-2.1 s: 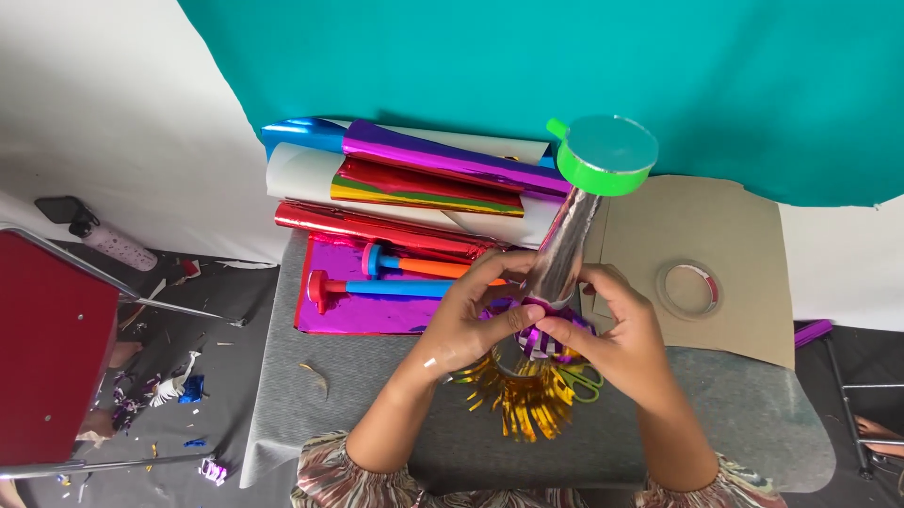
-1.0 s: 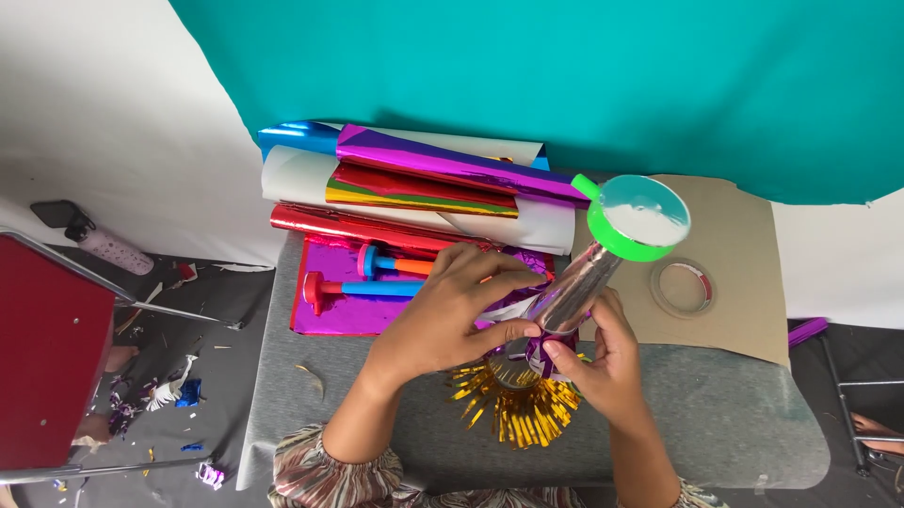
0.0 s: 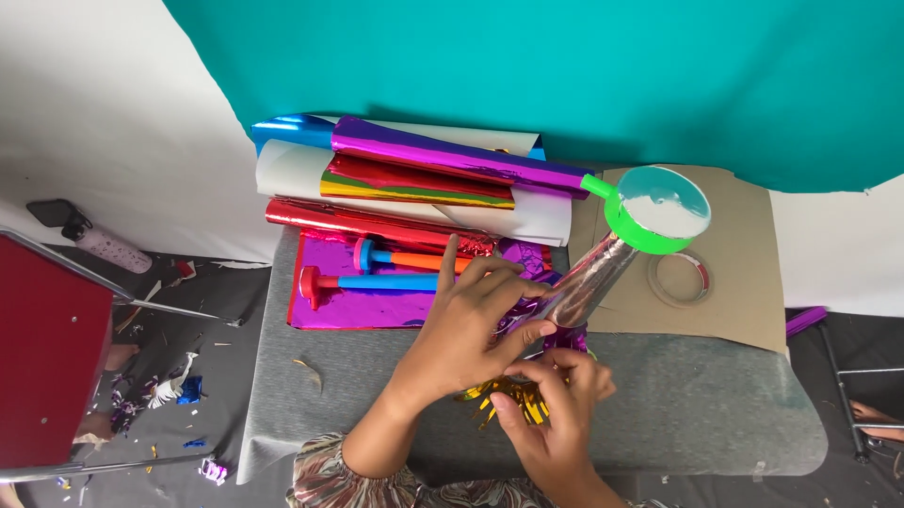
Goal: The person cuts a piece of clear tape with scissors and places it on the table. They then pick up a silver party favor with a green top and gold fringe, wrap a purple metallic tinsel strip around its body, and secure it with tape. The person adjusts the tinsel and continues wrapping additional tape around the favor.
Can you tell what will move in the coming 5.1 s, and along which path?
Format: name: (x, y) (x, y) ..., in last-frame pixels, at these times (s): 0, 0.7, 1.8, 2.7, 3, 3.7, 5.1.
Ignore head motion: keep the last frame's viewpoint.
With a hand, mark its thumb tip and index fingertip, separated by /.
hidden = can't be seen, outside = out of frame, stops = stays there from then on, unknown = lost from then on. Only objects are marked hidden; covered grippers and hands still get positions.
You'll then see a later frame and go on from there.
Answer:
silver party horn with green top and gold fringe: (579, 294) (570, 314) (576, 321) (575, 306) (588, 277) (557, 244) (544, 251)
purple metallic tinsel strip: (554, 334) (552, 353) (547, 360) (562, 349) (568, 315) (563, 272) (506, 294)
left hand: (551, 332)/(547, 297) (541, 342)/(539, 310) (546, 350)/(542, 320) (550, 343)/(539, 311) (566, 311)/(554, 286) (554, 253)/(551, 207) (550, 274)/(535, 227)
right hand: (496, 394)/(509, 371) (592, 383)/(578, 373) (564, 350)/(583, 358) (583, 365)/(597, 335) (503, 383)/(506, 355) (555, 359)/(550, 359) (553, 266)/(557, 258)

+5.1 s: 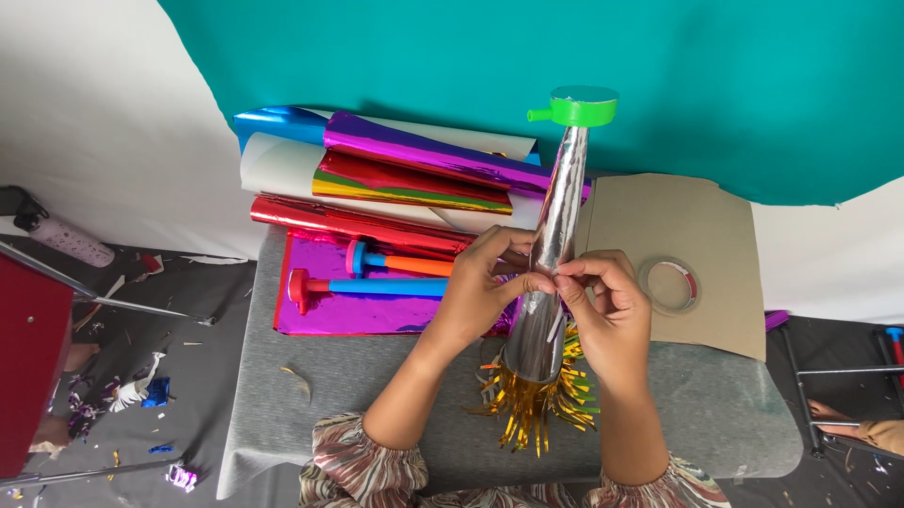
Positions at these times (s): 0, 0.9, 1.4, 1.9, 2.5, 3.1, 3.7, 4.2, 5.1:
silver party horn with green top and gold fringe: (551, 261) (593, 288) (616, 297) (601, 279) (580, 298) (552, 297) (559, 312) (565, 302) (553, 308)
purple metallic tinsel strip: (511, 303) (534, 303) (533, 315) (553, 379) (592, 401) (582, 384) (581, 373) (566, 368) (563, 359)
left hand: (558, 285)/(543, 236) (541, 290)/(565, 261) (513, 297)/(523, 292) (546, 351)/(552, 346) (593, 387)/(591, 373) (545, 392)/(561, 388) (559, 356)/(533, 307) (567, 321)/(566, 266) (562, 331)/(573, 265)
right hand: (559, 276)/(564, 268) (585, 298)/(594, 264) (615, 311)/(624, 279) (588, 296)/(610, 257) (633, 334)/(589, 288) (573, 355)/(574, 344) (595, 338)/(591, 339) (596, 324)/(594, 319) (591, 303)/(579, 296)

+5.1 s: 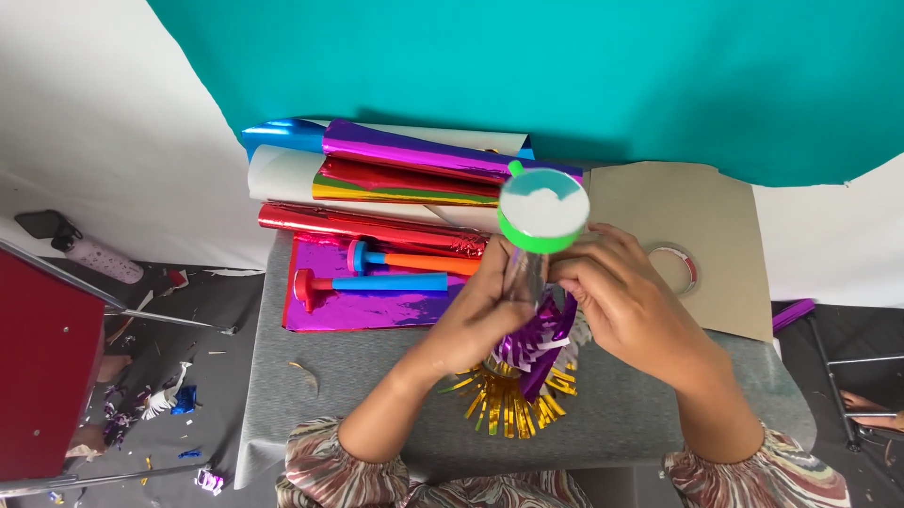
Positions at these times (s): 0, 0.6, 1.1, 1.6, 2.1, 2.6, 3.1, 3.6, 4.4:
silver party horn with green top and gold fringe: (525, 289) (530, 298) (541, 318) (573, 338) (567, 331) (563, 346) (560, 336) (567, 321) (545, 307)
purple metallic tinsel strip: (540, 339) (535, 343) (529, 356) (539, 386) (535, 380) (518, 369) (526, 392) (532, 388) (568, 364)
left hand: (534, 310)/(544, 247) (534, 301)/(520, 268) (536, 331)/(545, 282) (562, 364)/(567, 315) (555, 348)/(555, 307) (523, 341)/(522, 327) (530, 364)/(513, 359) (512, 346)/(560, 355) (537, 326)/(520, 280)
right hand: (566, 285)/(554, 278) (558, 289)/(549, 280) (549, 282)/(559, 282) (565, 305)/(610, 273) (574, 354)/(576, 301) (544, 370)/(548, 337) (544, 361)/(547, 319) (540, 372)/(543, 318) (562, 303)/(572, 252)

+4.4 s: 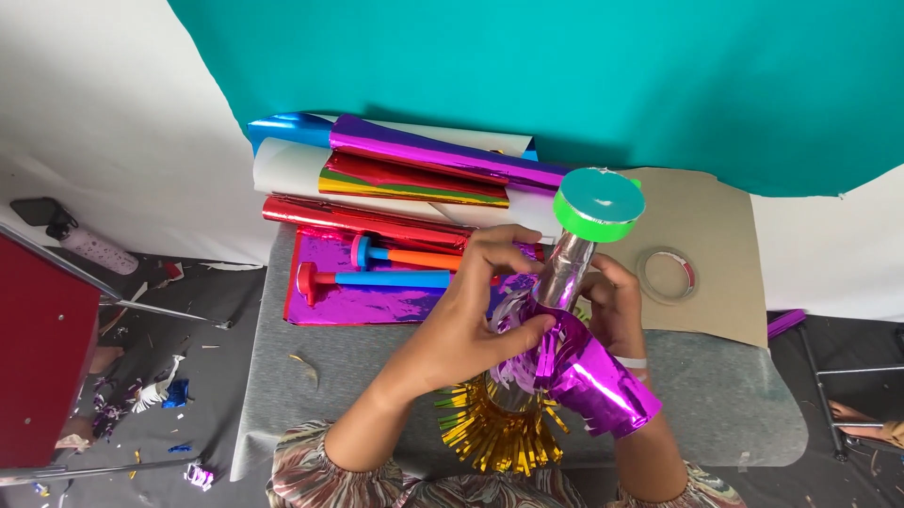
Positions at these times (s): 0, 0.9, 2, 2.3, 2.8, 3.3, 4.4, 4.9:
silver party horn with green top and gold fringe: (551, 303) (529, 299) (528, 306) (526, 304) (520, 298) (521, 288) (496, 285) (497, 293)
purple metallic tinsel strip: (572, 360) (553, 330) (515, 337) (513, 336) (511, 332) (510, 323) (490, 330) (495, 341)
left hand: (546, 319)/(531, 273) (530, 319)/(536, 285) (517, 286)/(552, 266) (513, 288)/(547, 260) (519, 292)/(519, 265) (522, 243)/(533, 258) (497, 284)/(496, 269) (510, 306)/(499, 271)
right hand: (566, 302)/(576, 252) (620, 313)/(628, 307) (556, 299)/(553, 267) (556, 303)/(550, 262) (542, 308)/(539, 292) (529, 299)/(530, 253) (513, 316)/(521, 294) (523, 323)/(526, 313)

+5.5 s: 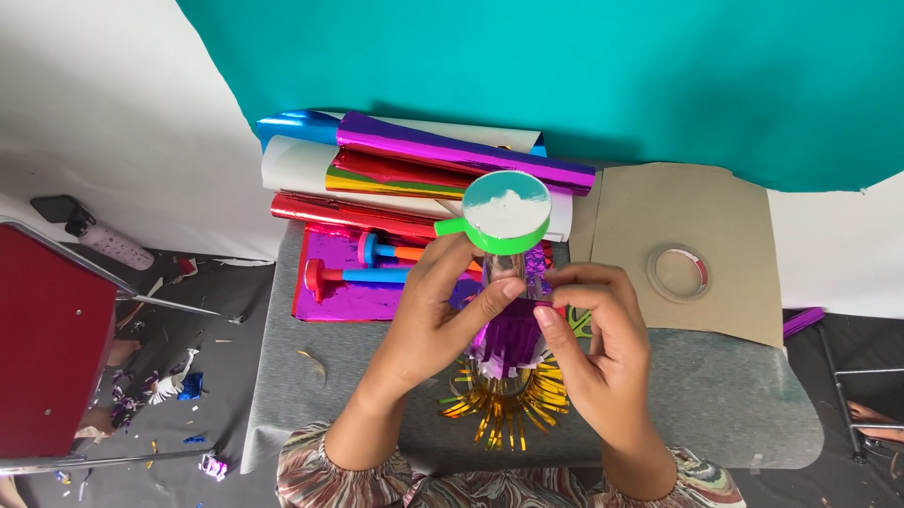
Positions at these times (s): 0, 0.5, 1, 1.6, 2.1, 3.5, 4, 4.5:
silver party horn with green top and gold fringe: (503, 292) (509, 292) (515, 292) (528, 263) (515, 247) (519, 269) (519, 270) (521, 280)
purple metallic tinsel strip: (508, 334) (512, 334) (500, 337) (515, 301) (519, 274) (511, 306) (514, 310) (516, 322)
left hand: (515, 285)/(513, 257) (516, 283)/(521, 247) (515, 278)/(521, 227) (547, 259)/(537, 215) (531, 231)/(508, 178) (531, 266)/(503, 199) (529, 274)/(513, 206) (526, 286)/(532, 243)
right hand: (542, 312)/(546, 306) (544, 317)/(550, 314) (527, 300)/(542, 269) (550, 268)/(564, 245) (490, 333)/(500, 319) (534, 277)/(561, 265) (533, 273)/(564, 259) (532, 290)/(529, 198)

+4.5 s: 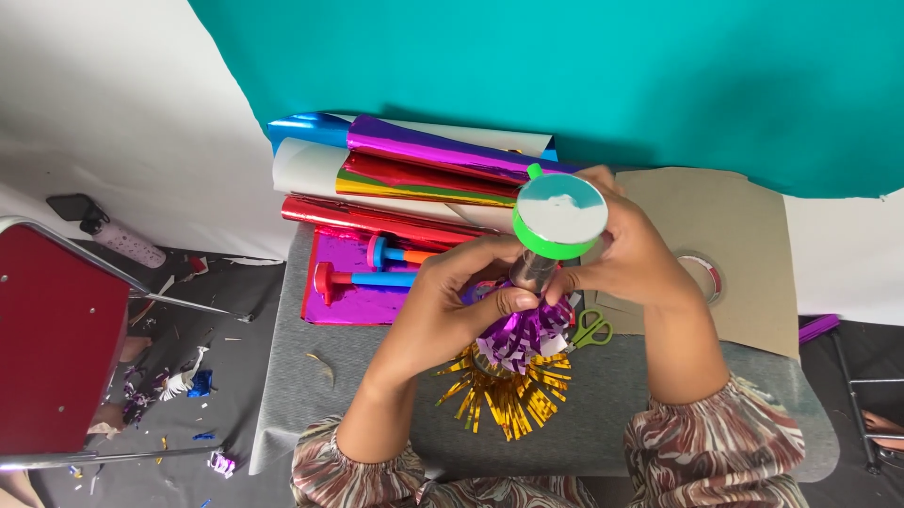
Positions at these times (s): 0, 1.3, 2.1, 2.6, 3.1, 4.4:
silver party horn with green top and gold fringe: (531, 289) (525, 297) (509, 286) (552, 274) (540, 268) (554, 264)
purple metallic tinsel strip: (525, 332) (515, 322) (511, 298) (554, 264) (541, 260) (555, 243)
left hand: (536, 296)/(543, 253) (529, 337)/(531, 252) (524, 366)/(479, 289) (557, 376)/(505, 298) (557, 358)/(497, 294) (546, 350)/(518, 252)
right hand: (542, 298)/(539, 205) (525, 353)/(541, 296) (563, 347)/(570, 334) (557, 326)/(638, 276) (566, 320)/(573, 293) (562, 325)/(531, 290)

